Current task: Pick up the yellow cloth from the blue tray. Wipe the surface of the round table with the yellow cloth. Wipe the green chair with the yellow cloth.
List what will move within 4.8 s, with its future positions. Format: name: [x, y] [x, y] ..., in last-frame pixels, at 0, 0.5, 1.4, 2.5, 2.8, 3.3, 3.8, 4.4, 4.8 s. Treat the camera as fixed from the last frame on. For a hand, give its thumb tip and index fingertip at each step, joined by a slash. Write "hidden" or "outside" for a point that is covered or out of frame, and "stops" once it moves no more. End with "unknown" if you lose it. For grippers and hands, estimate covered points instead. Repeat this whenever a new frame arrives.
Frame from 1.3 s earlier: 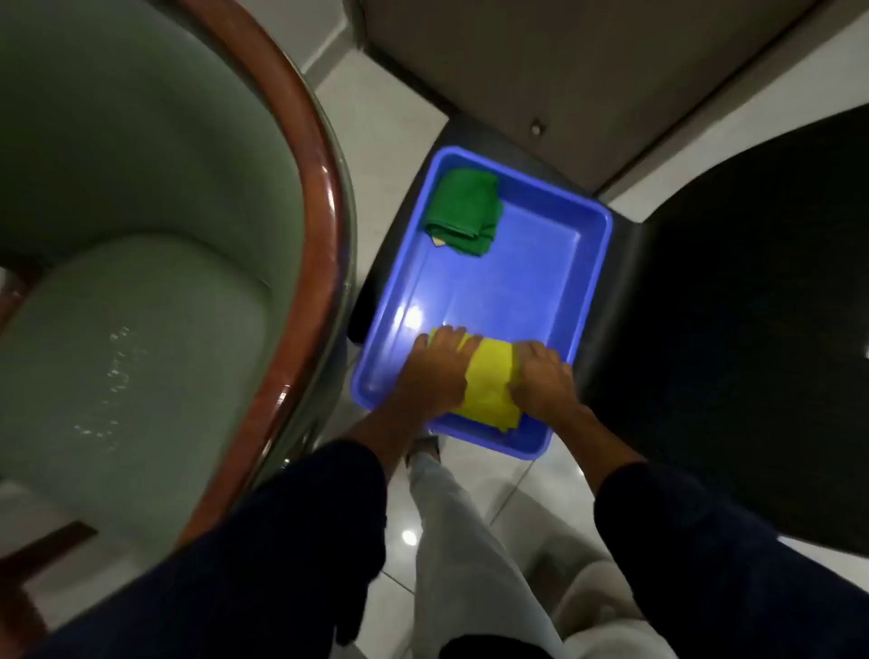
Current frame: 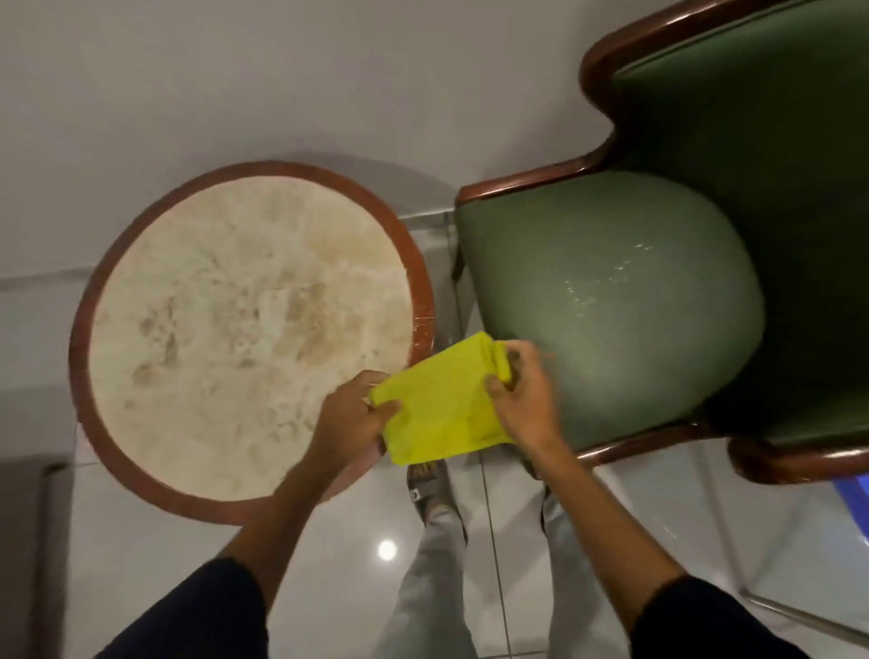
yellow cloth: [443, 401] [390, 369] [381, 339] [556, 337] [647, 254] [574, 315] [615, 368] outside outside
left hand: [399, 408]/[398, 389] [324, 324]/[307, 292] [301, 313]/[289, 291] [534, 203]/[537, 192] [559, 212]/[563, 194] [556, 224]/[567, 202] [556, 224]/[566, 204] [745, 195]/[752, 178] outside
right hand: [487, 381]/[496, 354] [362, 353]/[427, 347] [357, 359]/[354, 323] [521, 346]/[522, 312] [615, 249]/[629, 225] [542, 305]/[556, 281] [584, 357]/[606, 335] outside outside

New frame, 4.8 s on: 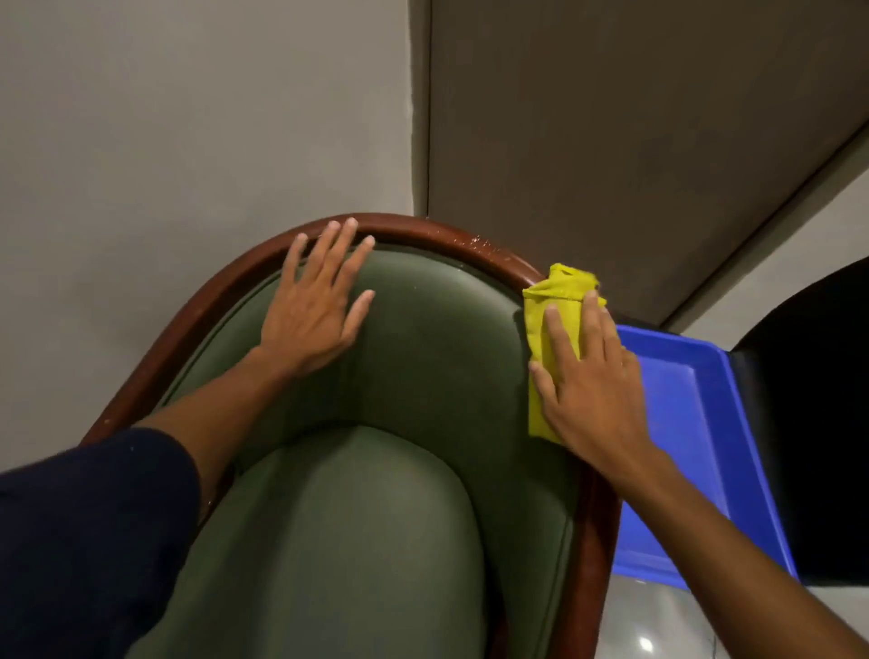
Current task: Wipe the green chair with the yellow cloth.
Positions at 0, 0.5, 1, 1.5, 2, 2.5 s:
yellow cloth: [561, 347] [457, 257] [444, 276] [396, 266] [387, 241] [411, 471]
left hand: [369, 293]/[362, 239] [312, 274]/[288, 223] [306, 273]/[287, 224] [304, 272]/[287, 228] [252, 330]/[207, 286] [276, 497]/[352, 534]
right hand: [540, 355]/[560, 303] [444, 276]/[443, 226] [432, 327]/[410, 277] [387, 316]/[360, 266] [389, 277]/[353, 240] [429, 460]/[390, 413]

